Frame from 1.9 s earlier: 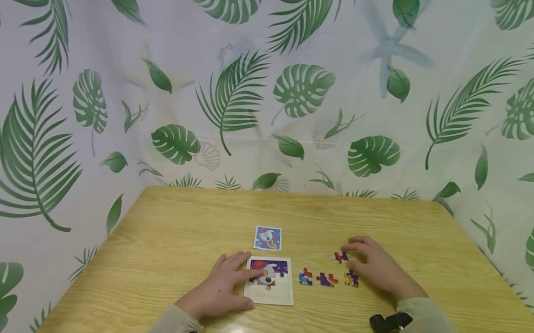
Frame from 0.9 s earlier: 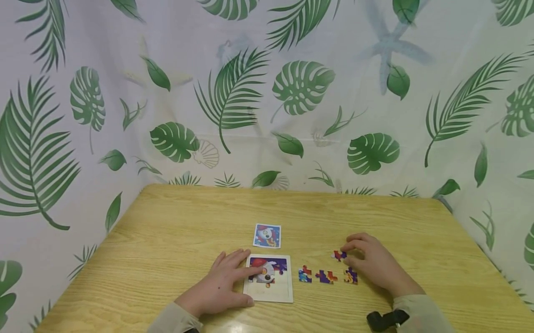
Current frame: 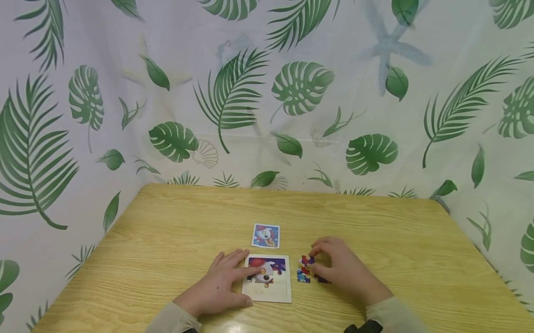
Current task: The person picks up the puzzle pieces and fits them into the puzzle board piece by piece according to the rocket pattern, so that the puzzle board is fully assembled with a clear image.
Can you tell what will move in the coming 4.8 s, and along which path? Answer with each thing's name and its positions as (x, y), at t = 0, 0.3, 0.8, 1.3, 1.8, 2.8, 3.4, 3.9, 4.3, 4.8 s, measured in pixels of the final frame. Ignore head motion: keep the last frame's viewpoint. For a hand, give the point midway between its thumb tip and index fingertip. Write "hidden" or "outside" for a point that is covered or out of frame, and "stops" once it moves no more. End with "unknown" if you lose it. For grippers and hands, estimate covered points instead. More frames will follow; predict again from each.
red and purple puzzle piece: (307, 261) (285, 272) (281, 274) stops
right hand: (313, 254) (295, 264) (290, 267) (290, 268) (292, 271) (291, 270) (292, 269) (309, 264) (309, 267) (310, 268)

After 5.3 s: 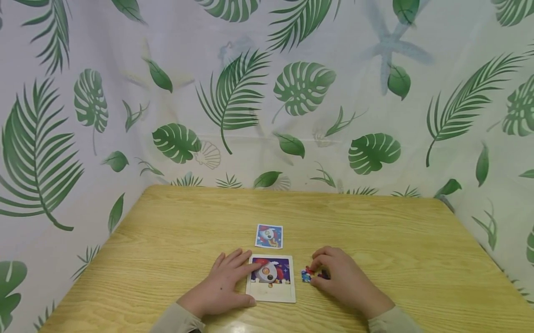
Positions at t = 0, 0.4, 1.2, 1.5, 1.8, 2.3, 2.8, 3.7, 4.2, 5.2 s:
blue and red puzzle piece: (307, 276) (307, 274) (275, 283) (274, 283) (264, 287) (257, 289) stops
right hand: (315, 268) (315, 267) (281, 277) (283, 272) (277, 276) (269, 279) (268, 278) (277, 269) (320, 255) (333, 269)

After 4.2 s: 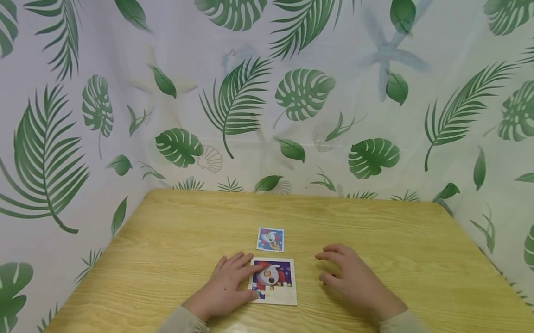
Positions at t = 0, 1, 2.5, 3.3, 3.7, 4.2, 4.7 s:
purple and orange puzzle piece: (330, 279) (330, 280) (329, 280) (290, 285) (273, 292) stops
right hand: (321, 257) (334, 271) (335, 272) (299, 277) (284, 282) stops

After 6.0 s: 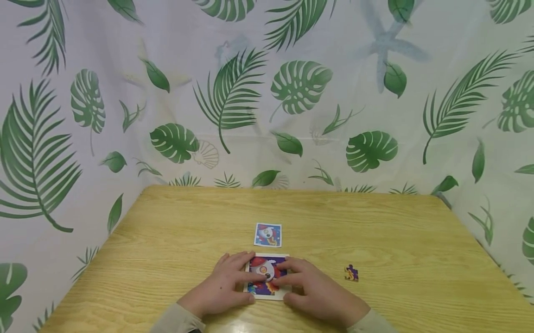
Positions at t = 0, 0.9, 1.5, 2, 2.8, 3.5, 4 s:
yellow and purple puzzle piece: (351, 273) (351, 273) (351, 273) (350, 274) (348, 277) (332, 276) (294, 282)
right hand: (284, 279) (347, 252) (352, 265) (352, 265) (351, 269) (337, 269) (303, 274)

